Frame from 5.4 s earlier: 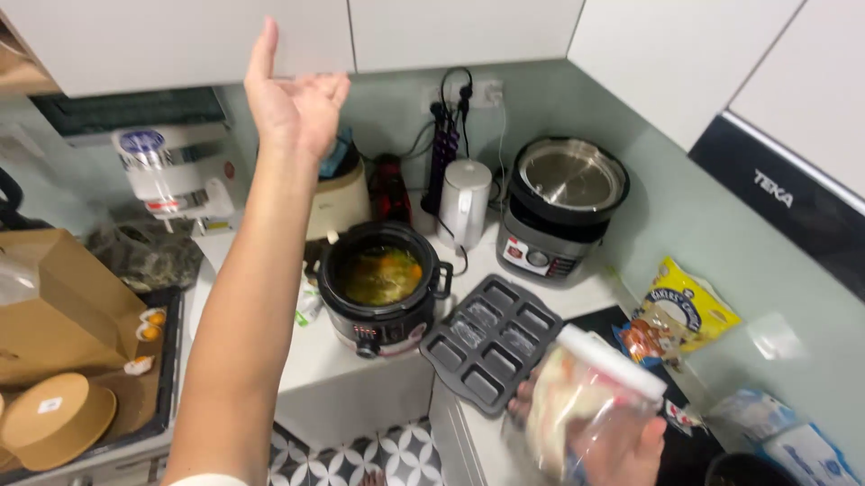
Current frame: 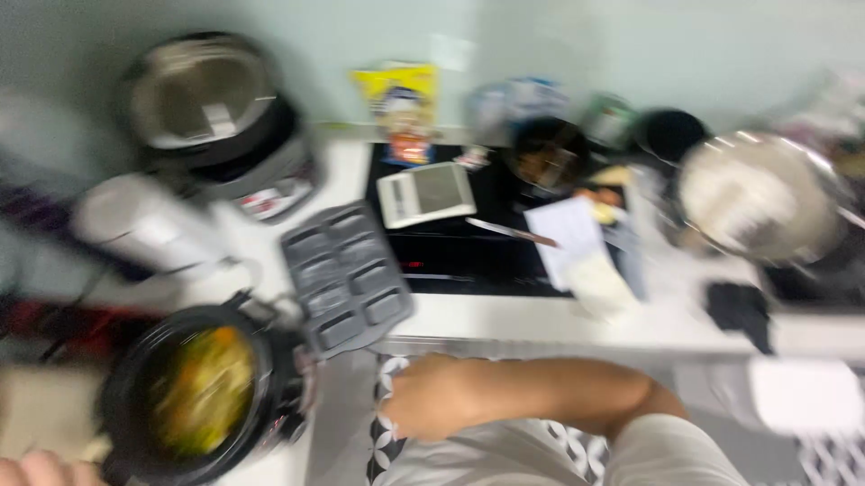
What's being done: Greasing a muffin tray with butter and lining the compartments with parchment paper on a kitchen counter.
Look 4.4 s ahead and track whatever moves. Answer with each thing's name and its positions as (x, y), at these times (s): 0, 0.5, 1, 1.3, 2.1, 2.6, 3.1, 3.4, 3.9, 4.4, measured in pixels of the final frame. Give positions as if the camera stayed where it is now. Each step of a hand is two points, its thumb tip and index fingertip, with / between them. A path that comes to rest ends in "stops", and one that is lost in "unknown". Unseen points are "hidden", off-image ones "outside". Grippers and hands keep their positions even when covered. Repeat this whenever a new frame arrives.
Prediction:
black cloth: (738, 311) (723, 325) (700, 307) (703, 332) stops
large parchment paper sheet: (603, 288) (603, 288) (609, 283) (601, 286) (536, 295) (525, 292) (523, 287) (531, 287) (514, 305) (520, 299)
right hand: (394, 435)/(406, 400) (724, 348)/(747, 333) (696, 337)/(703, 316) (595, 324)/(603, 287) (584, 276)/(581, 277) (576, 282)/(578, 283) (570, 310)/(576, 312) (589, 293)/(588, 295) (570, 297)/(566, 298) (569, 294)/(566, 291)

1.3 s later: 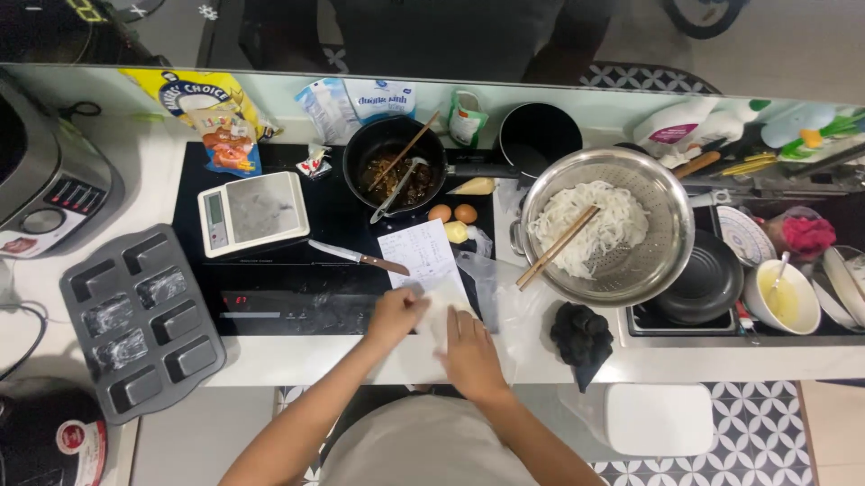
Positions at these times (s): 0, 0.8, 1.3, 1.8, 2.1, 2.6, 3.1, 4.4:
large parchment paper sheet: (443, 317) (353, 338) (350, 327) (341, 326) (360, 320) (340, 340) (347, 334) (350, 323)
left hand: (425, 305)/(416, 308) (315, 289)/(307, 289) (305, 279)/(301, 285) (316, 268)/(319, 239) (319, 289)/(314, 286) (305, 299)/(293, 308) (288, 297)/(285, 306) (309, 323)/(308, 306)
right hand: (437, 356)/(455, 311) (436, 297)/(435, 296) (431, 300)/(434, 301) (419, 335)/(426, 336) (443, 314)/(444, 314) (426, 314)/(427, 312) (428, 309)/(429, 303) (424, 318)/(424, 298)

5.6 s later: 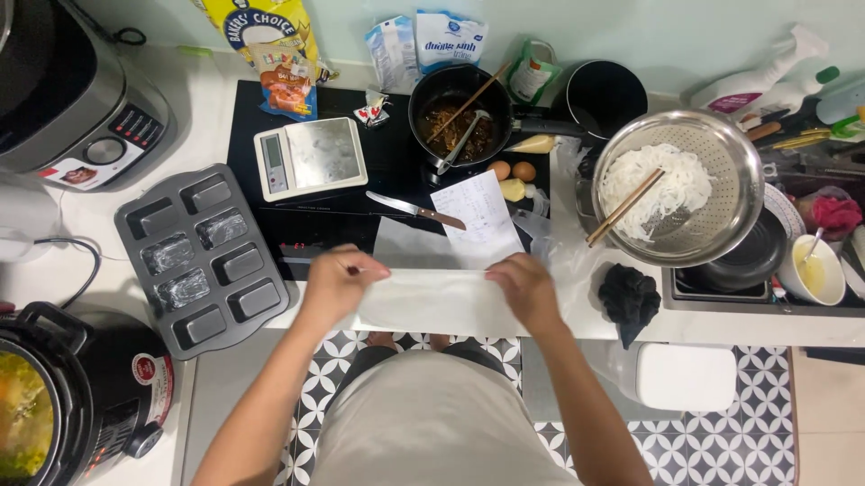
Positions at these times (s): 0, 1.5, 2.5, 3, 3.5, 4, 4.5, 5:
large parchment paper sheet: (435, 290) (512, 255) (485, 254) (458, 259) (451, 260) (448, 262) (461, 263) (455, 263)
knife with wooden handle: (415, 211) (415, 211) (341, 250) (358, 316) (358, 333) (350, 323) (355, 312) (348, 303)
left hand: (382, 272)/(385, 267) (429, 217)/(446, 203) (350, 229)/(352, 232) (361, 341)/(357, 333) (362, 356)/(364, 339) (362, 341)/(360, 330) (373, 327)/(369, 307) (361, 322)/(360, 303)
right hand: (489, 274)/(491, 273) (443, 349)/(448, 331) (441, 283)/(452, 247) (404, 273)/(409, 241) (397, 253)/(404, 224) (400, 249)/(406, 221) (392, 271)/(408, 232) (386, 276)/(406, 234)

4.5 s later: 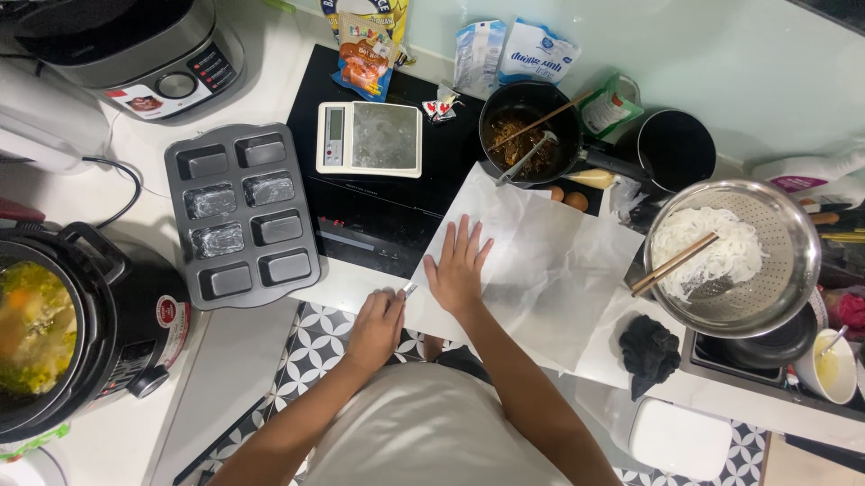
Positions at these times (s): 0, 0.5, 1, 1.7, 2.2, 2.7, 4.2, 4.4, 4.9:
large parchment paper sheet: (530, 270) (528, 269) (525, 250) (545, 288) stops
knife with wooden handle: (403, 294) (398, 285) (414, 238) (404, 207) (398, 222) stops
small parchment paper strip: hidden hidden hidden (441, 239) (421, 229) (452, 304) (427, 317) (431, 312) (457, 292)
left hand: (403, 312)/(404, 291) (392, 305)/(395, 285) (412, 250)/(414, 232) (407, 228)/(395, 220) (437, 249)/(416, 227) (431, 343)/(454, 329) (425, 310)/(414, 314) (430, 314)/(403, 289) (419, 299)/(413, 283)
right hand: (427, 260)/(452, 226) (422, 264)/(451, 227) (418, 279)/(439, 236) (458, 257)/(465, 224) (443, 255)/(450, 251) (486, 255)/(479, 214) (460, 295)/(443, 282) (466, 287)/(451, 283) (508, 273)/(491, 265)

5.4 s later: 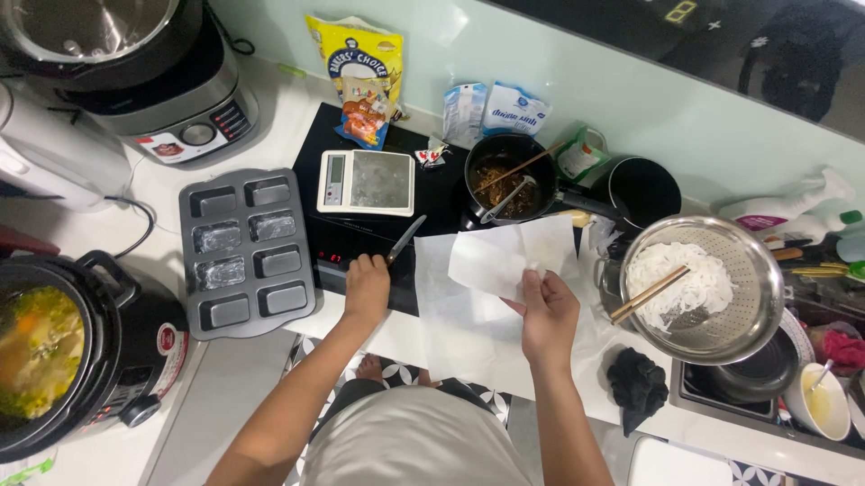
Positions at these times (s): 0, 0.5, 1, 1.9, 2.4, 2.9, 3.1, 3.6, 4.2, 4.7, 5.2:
knife with wooden handle: (397, 248) (437, 306) (446, 276) (417, 255) stops
small parchment paper strip: (500, 263) (523, 242) (491, 258) (393, 281) (249, 223) (242, 210) (232, 204) (236, 212) (249, 217) stops
left hand: (384, 281)/(378, 265) (423, 338)/(429, 338) (439, 305)/(446, 305) (377, 292)/(371, 291) (227, 224)/(225, 223) (226, 213)/(215, 205) (206, 205)/(205, 196) (226, 217)/(222, 208) (231, 214)/(220, 218) (229, 213)/(220, 211) (226, 223)/(221, 208)
right hand: (530, 272)/(517, 279) (559, 264)/(548, 267) (539, 269)/(527, 280) (418, 262)/(426, 258) (284, 227)/(293, 196) (268, 212)/(267, 195) (269, 203)/(265, 198) (268, 208)/(264, 196) (268, 207)/(278, 208) (266, 209)/(275, 206) (272, 211)/(280, 190)

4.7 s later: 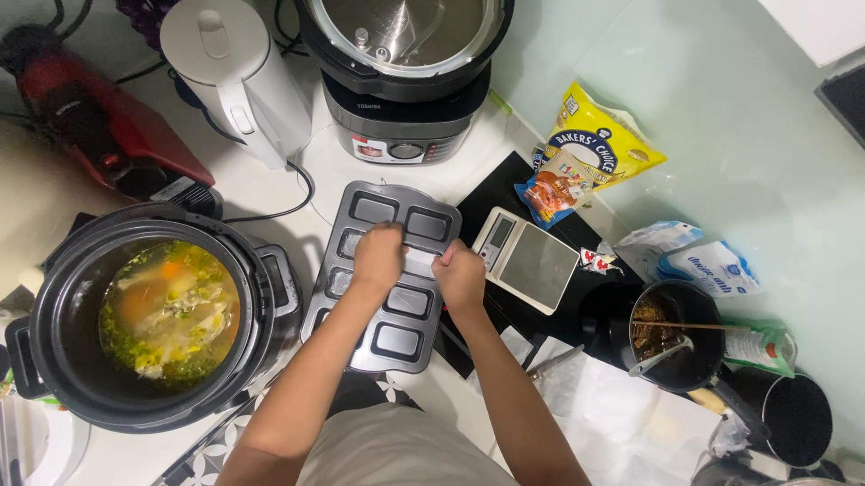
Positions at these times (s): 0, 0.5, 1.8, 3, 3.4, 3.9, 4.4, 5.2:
small parchment paper strip: (511, 347) (511, 347) (511, 347) (495, 361) (451, 321) (428, 306) (426, 283) (422, 277)
left hand: (403, 247)/(396, 241) (395, 254)/(398, 239) (413, 282)/(410, 263) (468, 358)/(476, 343) (443, 336)/(438, 333) (422, 318)/(415, 310) (438, 335)/(427, 295) (446, 336)/(429, 294)
right hand: (436, 258)/(447, 261) (436, 259)/(456, 245) (432, 288)/(431, 270) (510, 348)/(518, 336) (460, 303)/(457, 290) (440, 285)/(445, 271) (433, 262)/(435, 247) (429, 274)/(429, 245)

